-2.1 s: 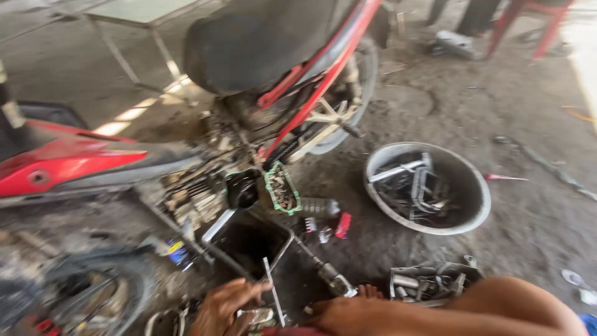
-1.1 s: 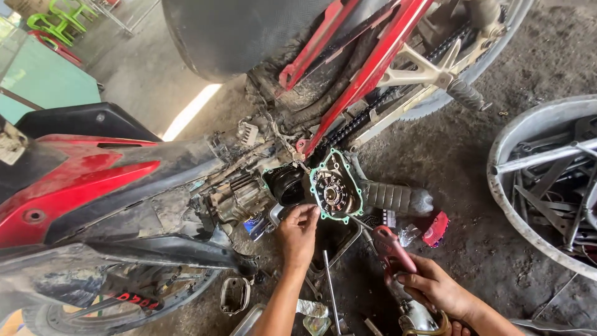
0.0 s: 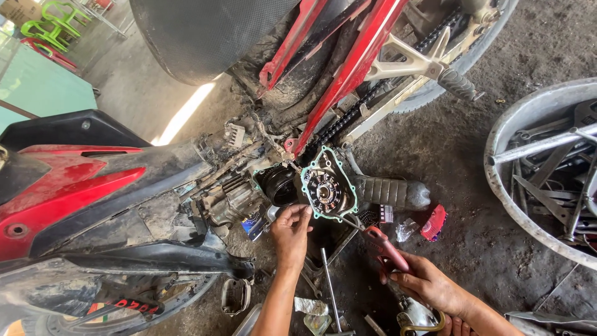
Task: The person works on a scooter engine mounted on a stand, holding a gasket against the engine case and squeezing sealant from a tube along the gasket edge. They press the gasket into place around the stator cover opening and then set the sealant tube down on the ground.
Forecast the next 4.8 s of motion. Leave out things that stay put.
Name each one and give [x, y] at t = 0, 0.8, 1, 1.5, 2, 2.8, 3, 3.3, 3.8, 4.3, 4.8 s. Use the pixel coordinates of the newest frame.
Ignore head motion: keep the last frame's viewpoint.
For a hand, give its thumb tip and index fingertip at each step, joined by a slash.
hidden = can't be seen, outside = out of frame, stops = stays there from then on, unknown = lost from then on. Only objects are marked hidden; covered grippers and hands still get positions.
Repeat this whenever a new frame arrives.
red air blow gun: [389, 251] [407, 257] [407, 255] [405, 254] [400, 262] [390, 259] [385, 254] [392, 253] [377, 244] [361, 213] [387, 210]
left hand: [310, 210]/[309, 210] [340, 231]/[337, 204] [345, 230]/[343, 202] [352, 231]/[345, 203] [348, 232]/[346, 202] [336, 235]/[325, 200] [331, 230]/[321, 198] [334, 227]/[326, 194] [314, 199]/[312, 202] stops
right hand: [395, 277]/[381, 262] [410, 280]/[415, 272] [409, 277]/[413, 265] [408, 276]/[411, 263] [405, 284]/[406, 271] [395, 283]/[391, 267] [389, 279]/[385, 261] [394, 280]/[390, 261] [381, 268]/[380, 253] [369, 239]/[370, 225] [389, 235]/[393, 222]

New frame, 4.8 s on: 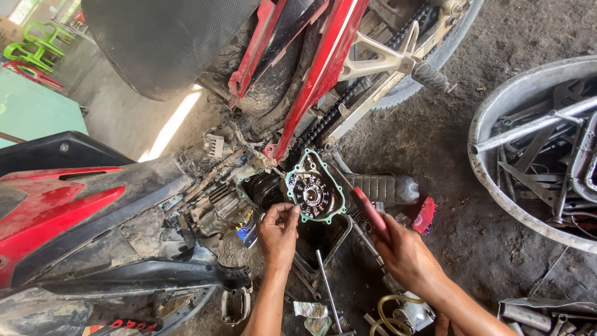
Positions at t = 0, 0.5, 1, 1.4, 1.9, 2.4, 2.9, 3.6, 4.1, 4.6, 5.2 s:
red air blow gun: [371, 214] [349, 219] [271, 192] [257, 194] [234, 219] [373, 227] [381, 268] [291, 236] [286, 232] [290, 234] [302, 216]
left hand: [298, 208]/[295, 210] [261, 228]/[260, 223] [269, 224]/[253, 207] [274, 226]/[253, 207] [278, 228]/[255, 210] [296, 252]/[280, 234] [334, 301]/[331, 288] [267, 204]/[274, 194] [269, 200]/[271, 189] [268, 208]/[274, 199] [276, 233]/[260, 219]
right hand: [374, 239]/[378, 225] [355, 251]/[363, 237] [279, 212]/[298, 210] [267, 208]/[271, 201] [246, 235]/[232, 218] [391, 251]/[395, 228] [403, 290]/[386, 255] [320, 258]/[295, 224] [315, 256]/[289, 220] [320, 258]/[297, 223] [316, 249]/[323, 236]

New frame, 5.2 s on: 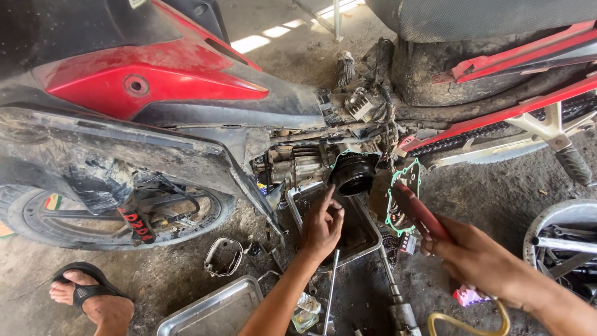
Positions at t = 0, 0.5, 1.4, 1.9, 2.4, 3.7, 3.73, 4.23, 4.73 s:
red air blow gun: [420, 211] [423, 198] [391, 254] [362, 233] [389, 217] [380, 315] [381, 313] [381, 293] [364, 309]
sealant tube: [310, 303] [310, 303] [310, 303] hidden hidden [298, 299] stops
left hand: [342, 211]/[334, 189] [349, 213]/[336, 184] [350, 225]/[331, 196] [351, 223]/[331, 192] [336, 247]/[318, 216] [312, 314]/[301, 288] [313, 310]/[302, 286] outside [201, 334]/[189, 332]
right hand: [425, 247]/[425, 240] [428, 229]/[431, 224] [404, 280]/[402, 263] [376, 261]/[376, 232] [395, 249]/[394, 208] outside/[386, 327] outside/[388, 328] [380, 330]/[380, 312] outside/[370, 317]

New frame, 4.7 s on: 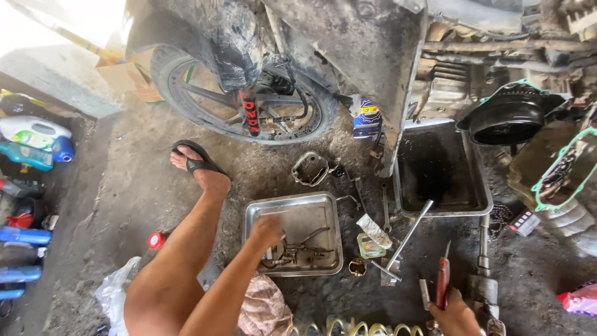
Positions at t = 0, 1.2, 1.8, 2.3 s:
red air blow gun: [442, 282] [453, 325] stops
left hand: [284, 238]/[275, 233] [297, 329]/[298, 319] outside/[327, 320] [266, 325]/[277, 294]
right hand: [430, 304]/[446, 292] [461, 293]/[466, 262] outside/[544, 322] [477, 297]/[483, 286]

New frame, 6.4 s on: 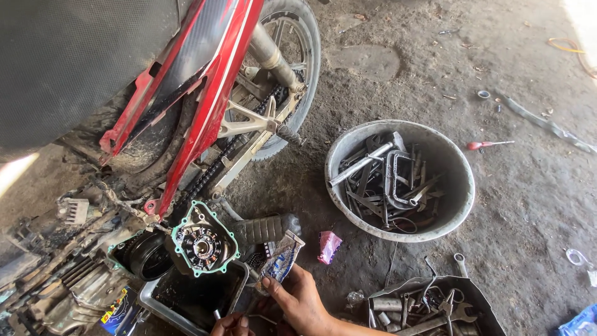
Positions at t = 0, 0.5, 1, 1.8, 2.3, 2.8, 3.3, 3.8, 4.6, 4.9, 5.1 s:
sealant tube: [281, 260] [285, 262] [285, 270] [288, 268] [301, 263] [308, 257] [325, 238] [294, 211] [290, 221] stops
stator cover with green gasket: [203, 240] [203, 240] [203, 240] [203, 240] [203, 240] [203, 240] [203, 240] [203, 240] [221, 228] stops
right hand: [265, 279]/[265, 273] [269, 279]/[269, 276] [267, 290]/[266, 285] [272, 287]/[271, 284] [298, 264]/[294, 262] [302, 264]/[300, 262] [310, 253]/[311, 247] [282, 224]/[282, 220] [277, 230]/[277, 228] stops

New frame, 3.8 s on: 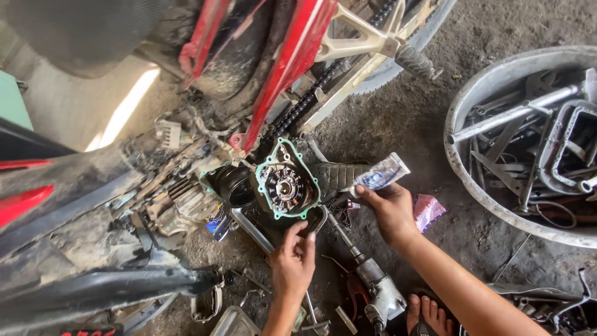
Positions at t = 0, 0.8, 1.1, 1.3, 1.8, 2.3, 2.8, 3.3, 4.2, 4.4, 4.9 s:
sealant tube: [379, 175] [371, 185] [369, 183] [369, 183] [367, 185] [366, 186] [366, 189] [361, 196] [357, 201] [359, 198] [347, 188]
left hand: [307, 234]/[302, 224] [326, 224]/[313, 201] [328, 224]/[313, 202] [328, 225]/[313, 204] [328, 226]/[313, 204] [328, 225]/[313, 203] [317, 224]/[313, 203] [317, 226]/[311, 204] [316, 233]/[300, 206] [311, 233]/[293, 210] [285, 228]/[272, 213]
right hand: [361, 189]/[362, 184] [353, 192]/[353, 189] [350, 193]/[350, 192] [351, 192]/[351, 191] [348, 193]/[350, 192] [348, 194]/[348, 194] [348, 197]/[346, 197] [346, 203]/[344, 199] [343, 205]/[345, 193] [346, 204]/[351, 192] [325, 199]/[325, 195]

